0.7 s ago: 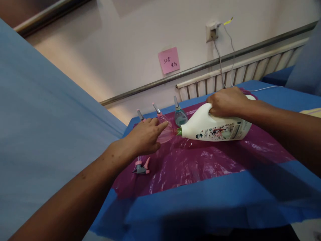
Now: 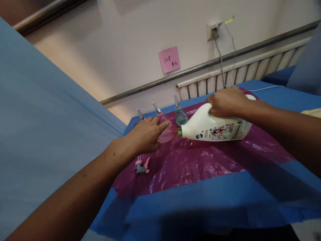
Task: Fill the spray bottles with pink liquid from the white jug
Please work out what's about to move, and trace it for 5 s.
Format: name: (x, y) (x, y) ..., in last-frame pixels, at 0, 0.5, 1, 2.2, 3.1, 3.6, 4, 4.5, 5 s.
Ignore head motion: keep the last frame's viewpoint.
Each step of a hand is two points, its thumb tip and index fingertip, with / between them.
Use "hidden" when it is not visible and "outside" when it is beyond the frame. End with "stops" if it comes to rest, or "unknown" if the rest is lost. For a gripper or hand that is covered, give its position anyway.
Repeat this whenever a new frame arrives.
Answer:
white jug with green spout: (219, 125) (219, 125) (219, 125) (218, 124) (218, 124) (222, 121) (229, 117) (242, 110) hidden
clear pink spray bottle: (166, 135) (166, 134) (166, 134) (171, 131) (169, 132) (172, 135) (179, 139) (182, 140) (182, 139)
left hand: (156, 142)/(169, 126) (155, 141)/(169, 125) (155, 140)/(170, 125) (165, 130)/(178, 123) (157, 138)/(172, 121) (176, 145)/(170, 126) (185, 146)/(174, 130) (188, 148)/(177, 131) (189, 147)/(178, 131)
right hand: (210, 110)/(211, 108) (210, 110)/(211, 108) (209, 110)/(211, 108) (211, 108)/(212, 107) (213, 109)/(213, 107) (219, 105)/(220, 104) (232, 101)/(233, 100) (247, 96)/(246, 95) unknown

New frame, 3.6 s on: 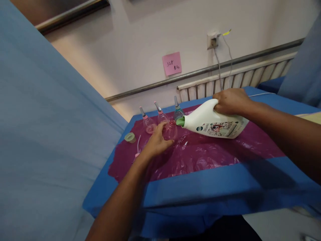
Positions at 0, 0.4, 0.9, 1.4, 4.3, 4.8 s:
white jug with green spout: (217, 122) (224, 118) (236, 113) hidden (226, 107) (226, 107)
clear pink spray bottle: (170, 131) (176, 136) (179, 137) (179, 136) hidden (181, 141)
pink and grey spray head: (137, 156) (137, 156) (137, 156) (137, 156) (171, 105) (178, 125)
left hand: (173, 141)/(168, 123) (181, 142)/(172, 128) (184, 144)/(175, 129) (184, 143)/(175, 128) unknown
right hand: (213, 107)/(214, 105) (225, 103)/(226, 103) (238, 100)/(238, 99) unknown

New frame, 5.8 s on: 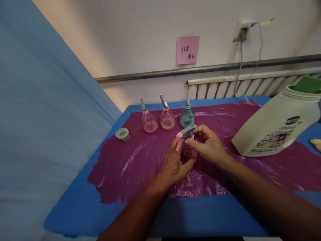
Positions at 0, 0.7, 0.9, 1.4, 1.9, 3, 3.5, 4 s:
left hand: (194, 159)/(189, 135) (193, 159)/(188, 134) (192, 159)/(184, 133) (193, 159)/(184, 131) (193, 160)/(180, 130) (190, 155)/(181, 141) (194, 156)/(186, 138) (194, 156)/(185, 138)
right hand: (185, 141)/(191, 136) (189, 139)/(186, 122) (185, 140)/(188, 126) (188, 140)/(187, 120) (188, 139)/(189, 126) (183, 139)/(192, 130) (179, 140)/(188, 133) (191, 140)/(186, 136)

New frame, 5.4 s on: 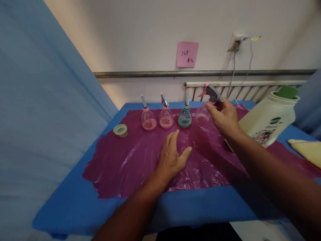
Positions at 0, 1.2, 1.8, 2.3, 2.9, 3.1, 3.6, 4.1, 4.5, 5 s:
clear green spray bottle: (185, 118) (185, 118) (185, 124) (186, 148) (184, 147) (184, 148) (184, 148) (186, 149) (189, 148) (189, 148)
green and grey spray head: (187, 101) (188, 101) (191, 109) (190, 127) (186, 129) (186, 129) (191, 134) (196, 131) (213, 126) hidden
left hand: (188, 148)/(179, 131) (181, 147)/(180, 134) (182, 146)/(178, 132) (193, 154)/(186, 135) (192, 153)/(184, 135) (191, 154)/(184, 136) (192, 155)/(186, 137) (194, 155)/(187, 135) (195, 157)/(187, 135) (197, 157)/(188, 136)
right hand: (206, 105)/(208, 102) (181, 117)/(187, 107) (186, 118)/(188, 116) (185, 139)/(189, 136) (189, 139)/(193, 120) (188, 139)/(194, 121) (189, 141)/(195, 119) (189, 140)/(195, 120) (197, 131)/(199, 121) unknown

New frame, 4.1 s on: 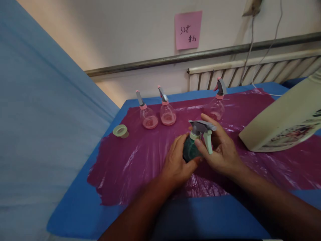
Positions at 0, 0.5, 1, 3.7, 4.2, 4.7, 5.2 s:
white jug with green spout: (288, 119) (288, 119) (288, 119) (288, 119) (292, 118) (295, 117) (261, 117)
green and grey spray head: (202, 131) (223, 128) hidden (124, 176) stops
left hand: (200, 157)/(191, 134) (201, 159)/(191, 134) (204, 159)/(192, 135) (196, 156)/(186, 133) (195, 152)/(184, 132) stops
right hand: (193, 142)/(200, 117) (202, 134)/(205, 120) unknown

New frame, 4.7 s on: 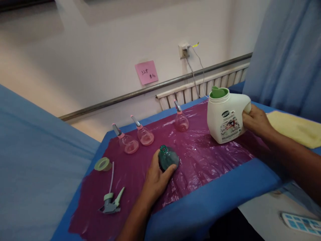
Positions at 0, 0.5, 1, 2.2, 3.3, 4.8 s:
white jug with green spout: (227, 117) (206, 123) (201, 128) (195, 137) (193, 141) (193, 140)
clear green spray bottle: (169, 159) (168, 159) (169, 160) (142, 168) (143, 170) (144, 163)
left hand: (173, 164)/(162, 149) (174, 164)/(162, 149) (174, 166)/(164, 148) (148, 177)/(136, 158) (142, 180)/(141, 158) (139, 176)/(146, 151)
right hand: (237, 112)/(236, 113) (217, 108)/(222, 110) (209, 114)/(209, 113) (196, 119)/(202, 116) (193, 122)/(199, 120) (191, 123)/(195, 120)

